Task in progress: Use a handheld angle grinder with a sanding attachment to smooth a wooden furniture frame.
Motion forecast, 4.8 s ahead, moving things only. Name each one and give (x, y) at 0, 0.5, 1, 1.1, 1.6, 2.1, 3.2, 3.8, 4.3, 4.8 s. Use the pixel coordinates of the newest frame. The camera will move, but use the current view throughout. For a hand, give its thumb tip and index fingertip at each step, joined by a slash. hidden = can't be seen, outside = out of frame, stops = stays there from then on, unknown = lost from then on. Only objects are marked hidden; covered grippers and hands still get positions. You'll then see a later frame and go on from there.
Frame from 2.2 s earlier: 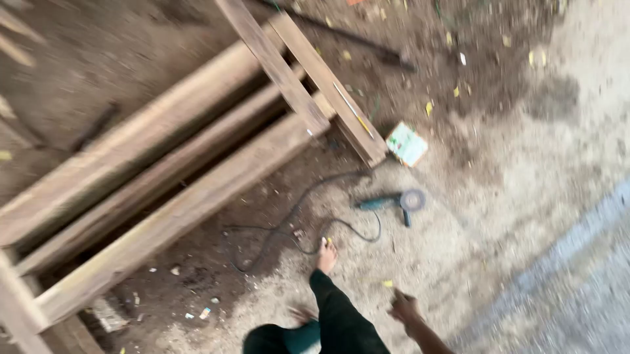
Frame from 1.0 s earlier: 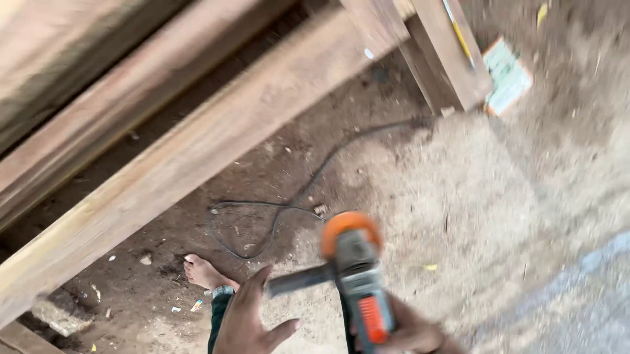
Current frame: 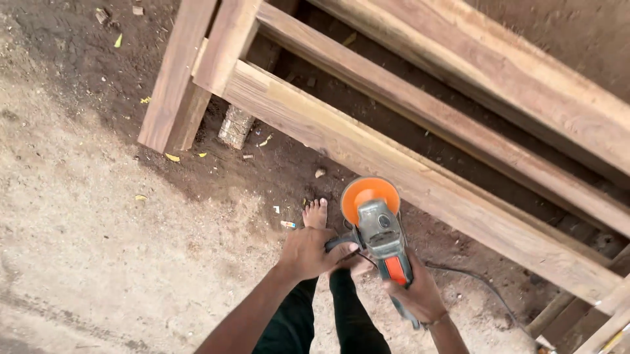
angle grinder with orange sanding disc: (384, 242) (332, 151) (245, 94) (231, 91) (251, 83) (242, 96) (326, 123) (274, 101) (296, 107) (369, 146)
left hand: (354, 248)/(333, 244) (314, 167)/(304, 173) (235, 117)/(236, 124) (222, 116)/(225, 123) (242, 111)/(240, 112) (230, 126)/(233, 123) (307, 140)/(300, 144) (252, 131)/(254, 123) (277, 122)/(271, 126) (340, 157)/(327, 149)
right hand: (382, 282)/(390, 256) (354, 199)/(366, 176) (271, 135)/(285, 111) (259, 133)/(274, 109) (272, 128)/(291, 108) (264, 136)/(277, 123) (339, 171)/(357, 147) (293, 148)/(310, 117) (311, 154)/(328, 129) (371, 190)/(388, 163)

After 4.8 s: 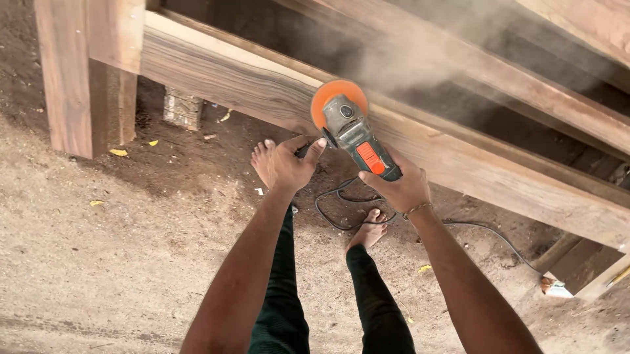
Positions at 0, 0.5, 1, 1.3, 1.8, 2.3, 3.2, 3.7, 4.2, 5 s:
angle grinder with orange sanding disc: (354, 134) (423, 160) (488, 183) (507, 191) (318, 144) (189, 95) (208, 116) (236, 139) (307, 165) (227, 133)
left hand: (325, 144)/(310, 137) (399, 163)/(381, 165) (467, 179)/(449, 178) (492, 179)/(469, 170) (289, 140)/(281, 135) (143, 102)/(150, 98) (181, 131)/(183, 127) (205, 150)/(204, 150) (276, 168)/(268, 163) (203, 141)/(202, 139)
right hand: (361, 176)/(375, 144) (426, 200)/(440, 172) (479, 221)/(489, 200) (481, 218)/(486, 209) (312, 178)/(331, 161) (188, 139)/(218, 109) (214, 155)/(235, 122) (243, 179)/(266, 156) (306, 204)/(328, 179) (245, 180)/(272, 145)

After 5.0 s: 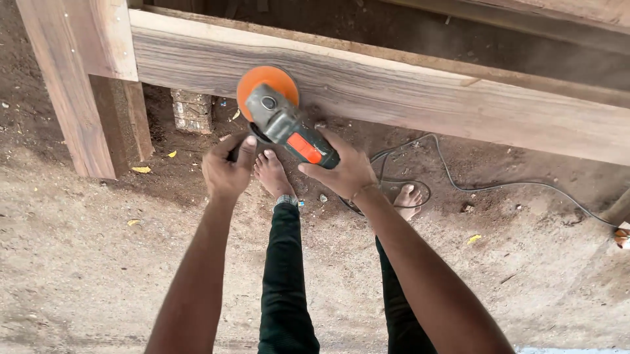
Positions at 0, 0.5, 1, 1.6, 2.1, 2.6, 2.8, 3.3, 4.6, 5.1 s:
angle grinder with orange sanding disc: (282, 126) (416, 152) (508, 170) (454, 157) (335, 128) (455, 134) (483, 142) (544, 160) (377, 105) (485, 118)
left hand: (260, 138)/(258, 136) (391, 157)/(379, 153) (484, 169)/(471, 166) (441, 153)/(430, 145) (299, 132)/(297, 126) (433, 137)/(419, 130) (462, 142)/(444, 144) (527, 154)/(507, 156) (346, 112)/(337, 114) (459, 123)/(443, 118)
right hand: (306, 170)/(326, 131) (420, 194)/(438, 162) (501, 209)/(515, 185) (433, 196)/(456, 177) (352, 177)/(364, 142) (454, 178)/(469, 149) (482, 183)/(494, 156) (536, 197)/(548, 177) (409, 153)/(417, 119) (497, 160)/(505, 132)

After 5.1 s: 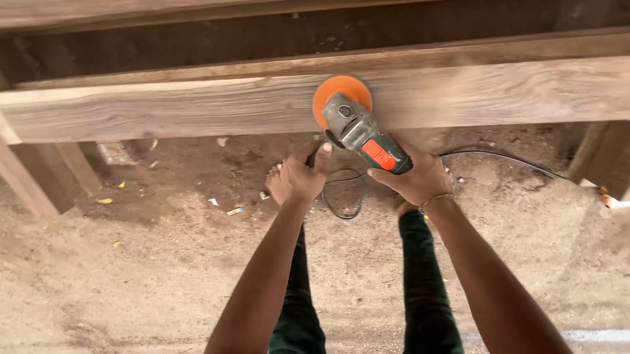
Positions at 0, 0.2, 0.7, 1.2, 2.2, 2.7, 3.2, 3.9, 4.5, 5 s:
angle grinder with orange sanding disc: (358, 132) (396, 127) (528, 120) (508, 122) (520, 84) (494, 79) (491, 92) (381, 114) (272, 137) (438, 140)
left hand: (329, 145)/(323, 140) (366, 138)/(360, 136) (495, 121)/(477, 123) (499, 114)/(476, 113) (520, 63)/(507, 55) (485, 63)/(469, 61) (487, 79)/(470, 74) (355, 110)/(343, 108) (245, 152)/(245, 153) (408, 146)/(398, 144)
right hand: (371, 174)/(389, 137) (407, 171)/(424, 131) (520, 167)/(546, 136) (489, 164)/(495, 154) (508, 124)/(493, 122) (491, 120)/(477, 117) (475, 135)/(474, 126) (381, 161)/(391, 137) (303, 187)/(316, 153) (448, 189)/(463, 154)

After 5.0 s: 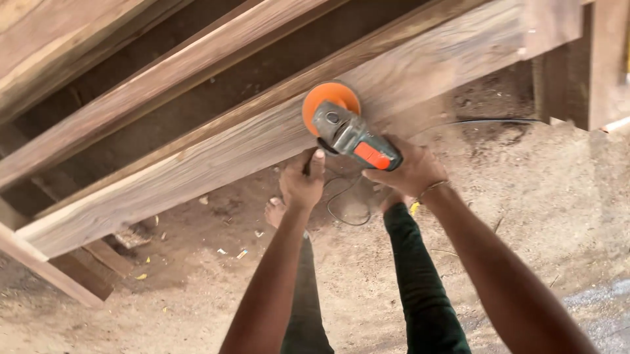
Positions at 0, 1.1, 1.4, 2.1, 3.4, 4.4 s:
angle grinder with orange sanding disc: (348, 136) (329, 126) (276, 152) (424, 87) (454, 91) (524, 1)
left hand: (321, 152)/(319, 150) (299, 135)/(297, 132) (251, 163)/(250, 160) (389, 99)/(381, 98) (434, 86)/(418, 88) outside
right hand: (367, 177)/(381, 138) (340, 167)/(364, 135) (292, 189)/(308, 157) (429, 134)/(446, 104) (452, 133)/(467, 115) (510, 59)/(524, 43)

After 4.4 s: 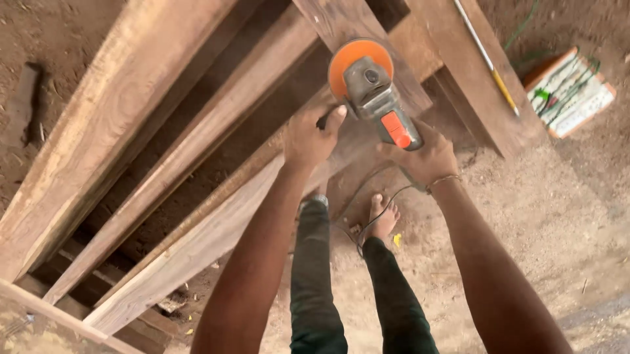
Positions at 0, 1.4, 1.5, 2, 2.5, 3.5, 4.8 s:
angle grinder with orange sanding disc: (377, 100) (293, 113) (305, 103) (286, 139) (262, 190) (286, 152) (180, 275)
left hand: (342, 110)/(335, 105) (261, 124)/(260, 117) (268, 115)/(266, 110) (256, 151)/(253, 151) (235, 202)/(236, 199) (259, 168)/(262, 170) (171, 292)/(176, 283)
right hand: (379, 151)/(404, 121) (300, 157)/(332, 123) (307, 150)/(339, 117) (294, 181)/(319, 149) (273, 227)/(293, 191) (305, 189)/(318, 162) (187, 308)/(203, 277)

